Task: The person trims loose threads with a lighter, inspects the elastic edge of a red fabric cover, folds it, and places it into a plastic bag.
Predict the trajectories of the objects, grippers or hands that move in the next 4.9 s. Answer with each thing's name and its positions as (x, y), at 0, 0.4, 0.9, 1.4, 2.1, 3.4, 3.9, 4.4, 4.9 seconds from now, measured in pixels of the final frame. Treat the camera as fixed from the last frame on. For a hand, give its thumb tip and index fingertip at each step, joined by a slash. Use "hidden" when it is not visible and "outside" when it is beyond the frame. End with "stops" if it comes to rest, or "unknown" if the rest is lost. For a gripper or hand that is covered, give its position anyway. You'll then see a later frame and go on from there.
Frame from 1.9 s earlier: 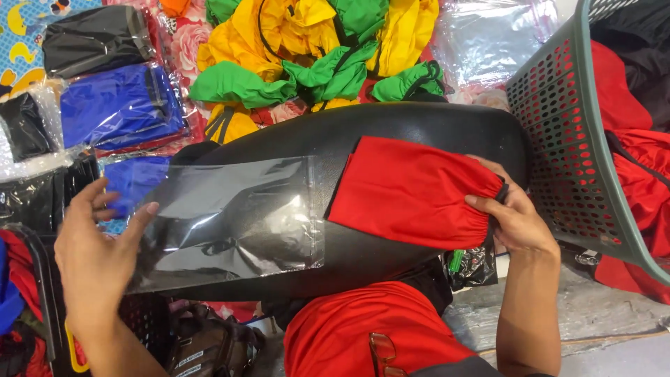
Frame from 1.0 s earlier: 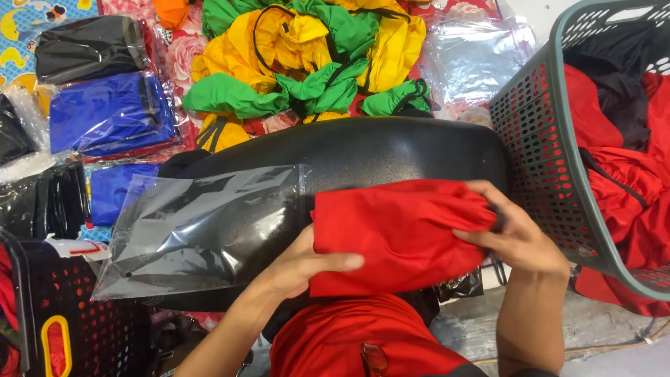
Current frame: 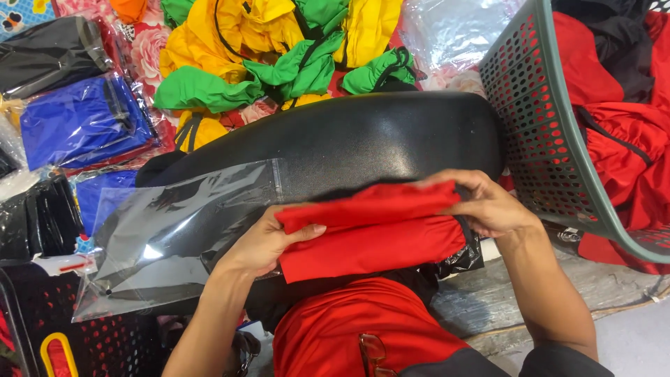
red fabric cover: (372, 230) (404, 227) (416, 193) (408, 200) (401, 207) (321, 226) (320, 229) (321, 231) (313, 225)
clear plastic bag: (183, 237) (183, 237) (187, 230) (187, 236) (187, 232) (169, 231) (173, 230) (180, 229) (187, 226)
left hand: (321, 228)/(327, 214) (302, 243)/(309, 213) (289, 229)/(261, 201) (284, 238)/(265, 202) (262, 227)/(255, 216) (226, 245)/(219, 224) (232, 224)/(228, 212) (255, 211)/(257, 209) (264, 218)/(265, 212)
right hand: (439, 207)/(426, 185) (487, 218)/(477, 212) (489, 209)/(489, 199) (477, 216)/(479, 204) (468, 219)/(470, 208) (395, 233)/(382, 213) (378, 237)/(374, 209) (383, 245)/(370, 220) (364, 240)/(360, 188)

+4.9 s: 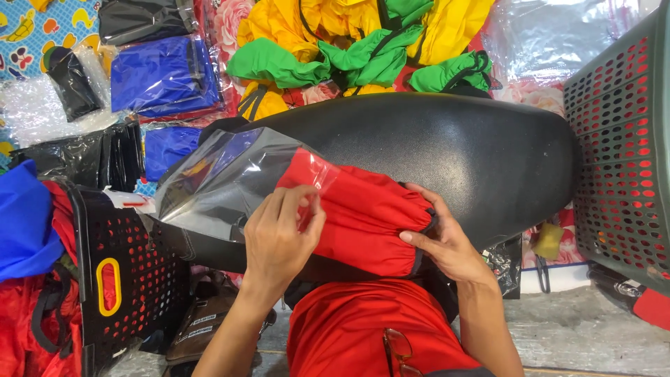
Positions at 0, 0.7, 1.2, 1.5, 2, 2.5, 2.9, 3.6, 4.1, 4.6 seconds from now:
red fabric cover: (354, 215) (354, 217) (367, 228) (361, 223) (362, 220) (352, 217) (341, 200) (323, 207) (317, 209) (313, 212)
clear plastic bag: (243, 191) (245, 195) (259, 200) (251, 198) (249, 199) (246, 194) (241, 191) (248, 198) (249, 203) (252, 205)
left hand: (312, 197)/(315, 191) (316, 195)/(325, 178) (334, 226)/(337, 202) (338, 239)/(334, 219) (314, 268)/(299, 244) (294, 246)/(286, 233) (270, 227)/(273, 218) (313, 248)/(299, 235) (355, 275)/(362, 261) (342, 269)/(335, 260)
right hand: (402, 239)/(407, 187) (406, 238)/(405, 202) (430, 250)/(428, 203) (421, 237)/(415, 198) (426, 243)/(421, 219) (415, 237)/(417, 219) (409, 221)/(408, 201) (388, 227)/(376, 195) (388, 221)/(373, 211) (385, 210)/(369, 210)

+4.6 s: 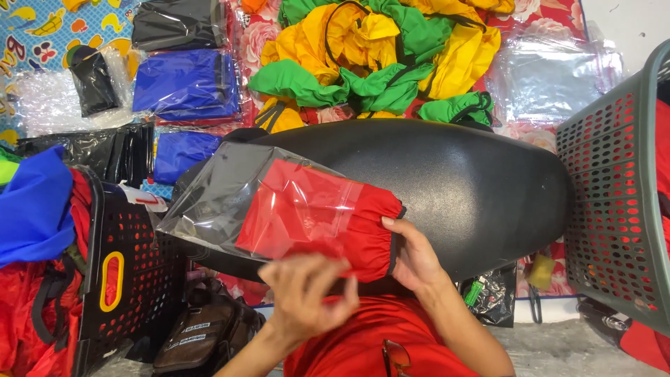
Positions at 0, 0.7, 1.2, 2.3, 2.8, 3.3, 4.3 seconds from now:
red fabric cover: (319, 220) (368, 224) (384, 191) (404, 176) (427, 166) stops
clear plastic bag: (262, 207) (319, 192) (342, 153) (387, 156) (417, 152) (427, 160) (435, 171)
left hand: (349, 274)/(345, 262) (369, 243)/(380, 223) (399, 203)/(408, 188) (455, 212)/(460, 208) (473, 205)/(483, 193) (480, 217)/(486, 200) (428, 251)/(440, 236)
right hand: (389, 223)/(373, 222) (429, 247)/(415, 213) (447, 215)/(431, 201) (463, 225)/(444, 212) (463, 232)/(464, 218) (461, 226)/(453, 236) (473, 203)/(456, 198)

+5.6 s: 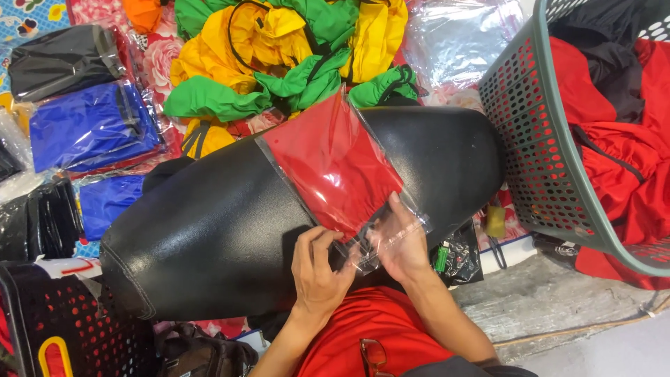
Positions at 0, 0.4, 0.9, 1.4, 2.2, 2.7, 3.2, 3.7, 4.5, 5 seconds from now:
red fabric cover: (333, 168) (320, 171) (317, 173) (317, 170) (315, 168) (313, 166) (315, 161) (310, 163) (320, 160) (319, 167)
clear plastic bag: (340, 178) (325, 184) (323, 186) (322, 182) (318, 183) (316, 176) (317, 170) (312, 170) (321, 172) (320, 180)
left hand: (352, 248)/(338, 232) (331, 250)/(324, 241) (324, 253)/(319, 246) (320, 252)/(318, 245) (290, 257)/(286, 258) (333, 259)/(331, 235) (328, 253)/(327, 235) (321, 262)/(325, 252) (352, 246)/(360, 202) (348, 250)/(340, 216)
right hand: (392, 196)/(373, 188) (379, 209)/(360, 197) (384, 247)/(387, 244) (371, 218)/(370, 200) (372, 234)/(374, 234) (361, 280)/(367, 243) (394, 309)/(357, 309) (362, 269)/(342, 260) (367, 249)/(361, 233) (306, 234)/(281, 190)

